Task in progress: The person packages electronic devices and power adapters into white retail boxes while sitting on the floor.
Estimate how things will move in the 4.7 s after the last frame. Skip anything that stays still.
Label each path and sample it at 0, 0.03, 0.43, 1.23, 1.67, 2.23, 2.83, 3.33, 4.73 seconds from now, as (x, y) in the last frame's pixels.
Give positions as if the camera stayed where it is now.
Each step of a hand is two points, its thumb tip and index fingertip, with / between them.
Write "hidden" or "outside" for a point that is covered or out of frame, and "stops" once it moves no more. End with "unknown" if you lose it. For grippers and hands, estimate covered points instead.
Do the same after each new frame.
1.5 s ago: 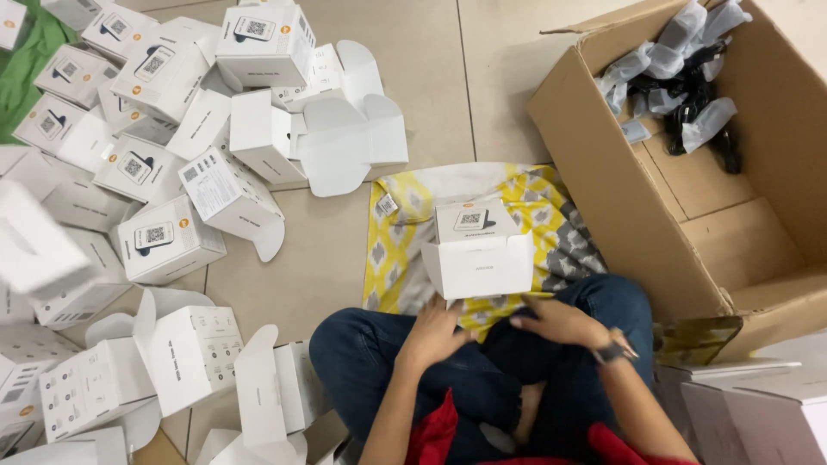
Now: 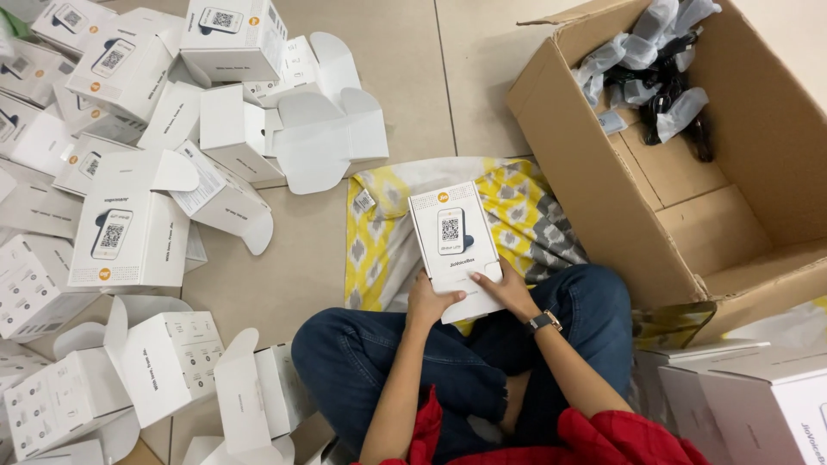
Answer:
white retail box with QR code picture: (455, 245) (454, 245) (463, 240) (480, 226) outside (794, 435) stops
white retail box with open lid: (258, 136) (258, 136) (258, 136) (258, 136) (258, 136) (258, 136) (258, 136) (258, 136) (459, 263)
left hand: (466, 293)/(437, 270) (466, 293)/(436, 270) (470, 285)/(420, 246) (453, 256)/(434, 239) (760, 307)/(727, 237) (733, 376)/(710, 341) (362, 270)/(341, 262) (302, 170)/(249, 161) (476, 310)/(452, 308)
right hand: (474, 273)/(490, 257) (474, 274)/(491, 257) (476, 278)/(499, 257) (507, 266)/(504, 251) outside outside (421, 300)/(416, 259) (427, 299)/(423, 259) (499, 254)/(499, 240)

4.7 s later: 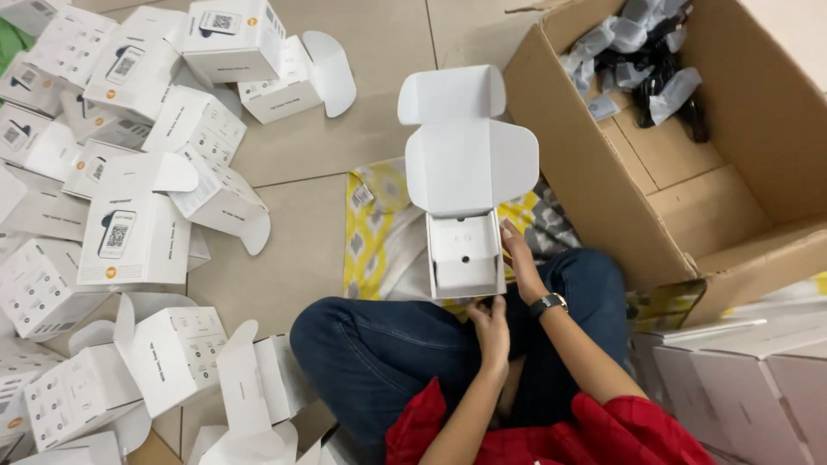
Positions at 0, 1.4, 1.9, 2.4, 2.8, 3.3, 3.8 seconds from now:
white retail box with open lid: (464, 245) (461, 233) (456, 240) (462, 234) (454, 232) (451, 233) (454, 222)
white cardboard insert: (464, 253) (461, 243) (456, 248) (465, 245) (460, 240) (456, 240) (453, 227)
left hand: (484, 293)/(460, 292) (474, 268)/(474, 263) (460, 268)/(458, 266) (451, 238)/(462, 231) (450, 233)/(454, 228) (446, 245)/(449, 238) (450, 248)/(451, 249)
right hand: (505, 236)/(504, 223) (497, 259)/(503, 231) (477, 275)/(489, 267) (491, 277)/(486, 270) (481, 276)/(483, 272) (468, 274)/(482, 265) (468, 262)/(479, 230)

